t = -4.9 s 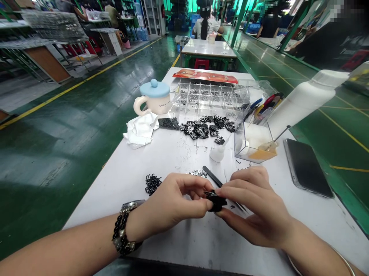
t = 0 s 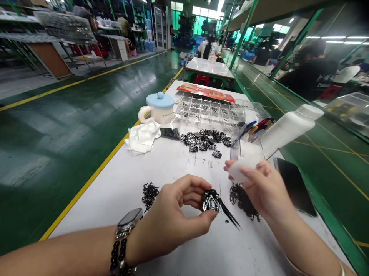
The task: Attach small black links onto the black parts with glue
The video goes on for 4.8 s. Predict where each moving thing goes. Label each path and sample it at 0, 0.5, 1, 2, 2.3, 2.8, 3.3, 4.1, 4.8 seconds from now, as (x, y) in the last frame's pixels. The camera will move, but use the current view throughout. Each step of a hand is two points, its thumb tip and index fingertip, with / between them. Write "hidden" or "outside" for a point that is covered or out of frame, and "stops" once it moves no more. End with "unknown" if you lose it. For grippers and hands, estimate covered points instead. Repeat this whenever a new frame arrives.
black and silver plastic assembly: (211, 202) (218, 215) (219, 216) (218, 215) (218, 215) (218, 215) (220, 225) outside outside
small translucent glue bottle: (242, 169) (278, 202) (272, 202) (279, 202) (279, 204) (278, 204) (229, 175) (218, 175) (218, 175)
left hand: (214, 215)/(212, 192) (219, 228)/(219, 204) (222, 230)/(220, 208) (219, 229)/(219, 207) (220, 229)/(219, 206) (220, 228)/(220, 206) (221, 239)/(221, 215) outside outside
right hand: (239, 163)/(237, 164) (300, 204)/(290, 205) (277, 204)/(279, 207) (287, 203)/(285, 204) (285, 207)/(280, 206) (282, 204)/(277, 202) (228, 177)/(236, 175) (206, 194)/(209, 184) (210, 195)/(213, 185)

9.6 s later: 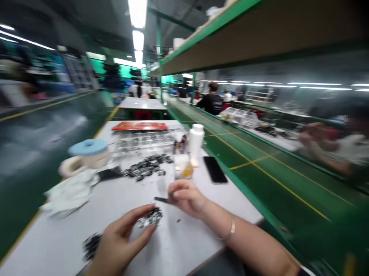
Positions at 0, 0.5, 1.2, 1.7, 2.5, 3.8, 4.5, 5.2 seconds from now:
black and silver plastic assembly: (152, 217) (149, 222) (153, 222) (154, 221) (159, 229) (144, 215) (152, 217) (154, 217)
small black link piece: hidden (164, 202) (164, 203) (164, 203) hidden (174, 198) (167, 203) (164, 208)
left hand: (149, 231)/(149, 213) (149, 233)/(150, 209) (154, 234)/(155, 209) (154, 235)/(152, 211) (157, 243)/(159, 220) (142, 222)/(148, 207) (153, 230)/(150, 208) (154, 230)/(152, 209)
right hand: (170, 190)/(169, 194) (165, 202)/(161, 204) (165, 201)/(162, 204) (164, 200)/(161, 204) (159, 197)/(158, 205) (162, 202)/(161, 198) (167, 208)/(168, 203) (166, 213)/(167, 208)

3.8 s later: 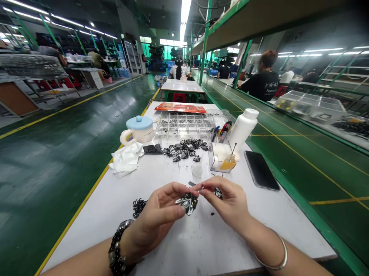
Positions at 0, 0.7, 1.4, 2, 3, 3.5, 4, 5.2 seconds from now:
black and silver plastic assembly: (188, 203) (195, 207) (197, 207) stops
small black link piece: (218, 192) (212, 197) (209, 202) (204, 207) (203, 211) (202, 210) hidden hidden
left hand: (187, 211)/(192, 194) (195, 220)/(195, 197) (196, 220)/(196, 198) (197, 221)/(197, 198) (197, 224)/(199, 200) (197, 221)/(199, 198) (197, 222)/(198, 201) (199, 224)/(199, 202)
right hand: (203, 191)/(203, 187) (213, 203)/(213, 197) (211, 209)/(212, 202) (206, 214)/(207, 205) (204, 215)/(204, 209) (203, 213)/(202, 209) (203, 211)/(204, 210) (203, 209)/(203, 210)

